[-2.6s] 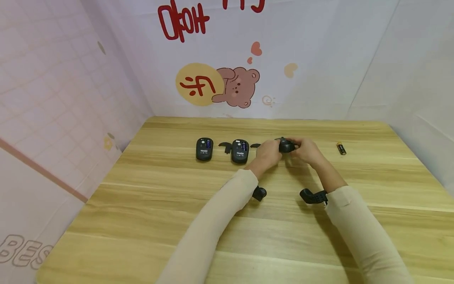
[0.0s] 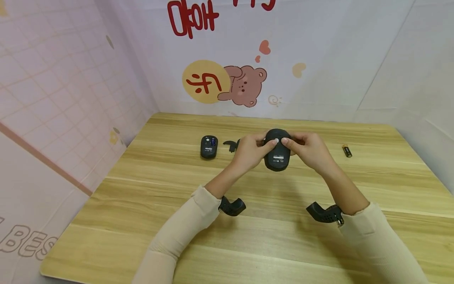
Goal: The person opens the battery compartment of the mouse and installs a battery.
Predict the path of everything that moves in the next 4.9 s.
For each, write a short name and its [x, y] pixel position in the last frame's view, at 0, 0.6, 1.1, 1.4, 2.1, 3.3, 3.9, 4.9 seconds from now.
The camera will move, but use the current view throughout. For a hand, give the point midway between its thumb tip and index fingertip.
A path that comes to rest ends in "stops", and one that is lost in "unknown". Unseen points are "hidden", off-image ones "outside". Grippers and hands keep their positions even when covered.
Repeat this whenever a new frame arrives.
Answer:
left hand: [277, 136] [275, 142] [276, 142] stops

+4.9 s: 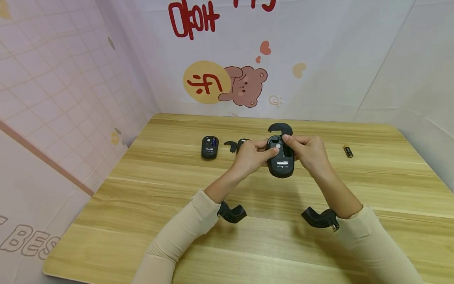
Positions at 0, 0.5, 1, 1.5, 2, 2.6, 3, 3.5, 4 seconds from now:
black wireless mouse: [280, 157] [281, 158] [279, 160] [276, 159] [272, 154] stops
black curved battery cover: [283, 129] [284, 128] [284, 126] [298, 119] [312, 123] [322, 132] [317, 139] [310, 147] [308, 149]
left hand: [277, 145] [278, 145] [276, 148] [272, 147] [269, 142] [266, 141] [265, 138] [268, 141] [268, 141]
right hand: [284, 139] [284, 138] [284, 137] [298, 129] [311, 131] [322, 139] [317, 146] [313, 153] [310, 155]

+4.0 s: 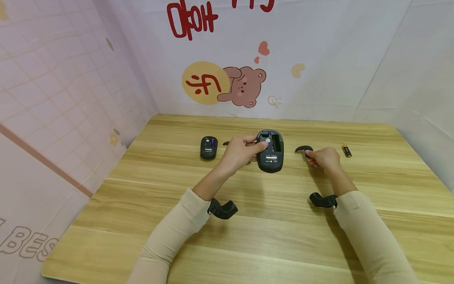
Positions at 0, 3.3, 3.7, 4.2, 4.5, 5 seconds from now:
black and gold AA battery: [346, 151] [347, 150] [350, 146] [338, 147] [331, 143] [314, 137]
right hand: [309, 155] [351, 150] [351, 146] [339, 147] [333, 143] [315, 137]

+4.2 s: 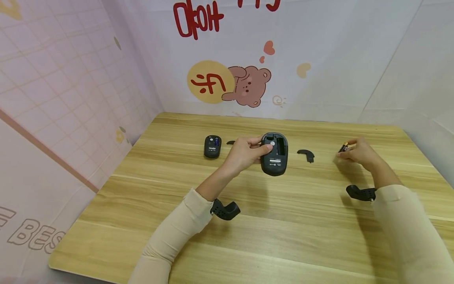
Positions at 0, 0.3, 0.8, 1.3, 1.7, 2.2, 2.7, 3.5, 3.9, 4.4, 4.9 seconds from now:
black and gold AA battery: [343, 148] [336, 144] [318, 138] [309, 139] [306, 138] [304, 137] [305, 131] [289, 132] [285, 135] [283, 141] [283, 145]
right hand: [344, 148] [338, 144] [320, 138] [311, 135] [308, 134] [307, 132] [308, 125] [293, 129] [290, 131] [287, 134] [286, 138]

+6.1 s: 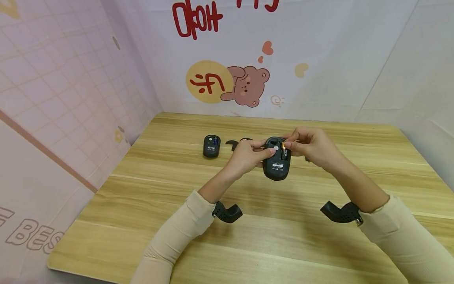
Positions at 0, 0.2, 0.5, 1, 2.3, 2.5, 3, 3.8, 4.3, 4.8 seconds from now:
black wireless mouse: [277, 159] [276, 158] [274, 158] [272, 160] [274, 161] [274, 161] [276, 158] [289, 144] [290, 149] [290, 154]
black and gold AA battery: [284, 151] [283, 151] [281, 151] [280, 153] [281, 155] [282, 155] [287, 148] [294, 138] [294, 143] [293, 149]
left hand: [274, 145] [272, 144] [271, 144] [270, 145] [272, 147] [272, 146] [276, 144] [288, 131] [289, 138] [287, 143]
right hand: [288, 147] [287, 147] [283, 148] [281, 150] [282, 152] [282, 151] [284, 146] [308, 130] [308, 136] [312, 137]

